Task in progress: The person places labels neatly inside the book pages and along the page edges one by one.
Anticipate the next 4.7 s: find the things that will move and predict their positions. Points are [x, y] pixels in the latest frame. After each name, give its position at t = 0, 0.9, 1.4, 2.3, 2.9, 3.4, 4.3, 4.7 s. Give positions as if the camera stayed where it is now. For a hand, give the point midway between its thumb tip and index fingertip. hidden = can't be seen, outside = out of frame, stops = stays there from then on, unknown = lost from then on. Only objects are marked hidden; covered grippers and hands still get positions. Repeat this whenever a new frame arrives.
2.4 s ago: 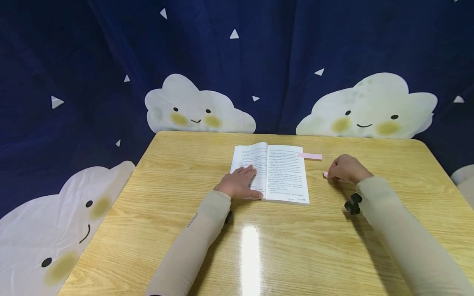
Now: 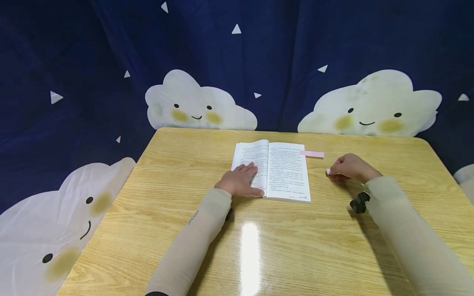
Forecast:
pink sticky label strip: [329, 170] [329, 170] [328, 166] [322, 167] [311, 167] [306, 169] stops
right hand: [332, 174] [333, 173] [330, 167] [326, 168] [315, 168] [309, 169] stops

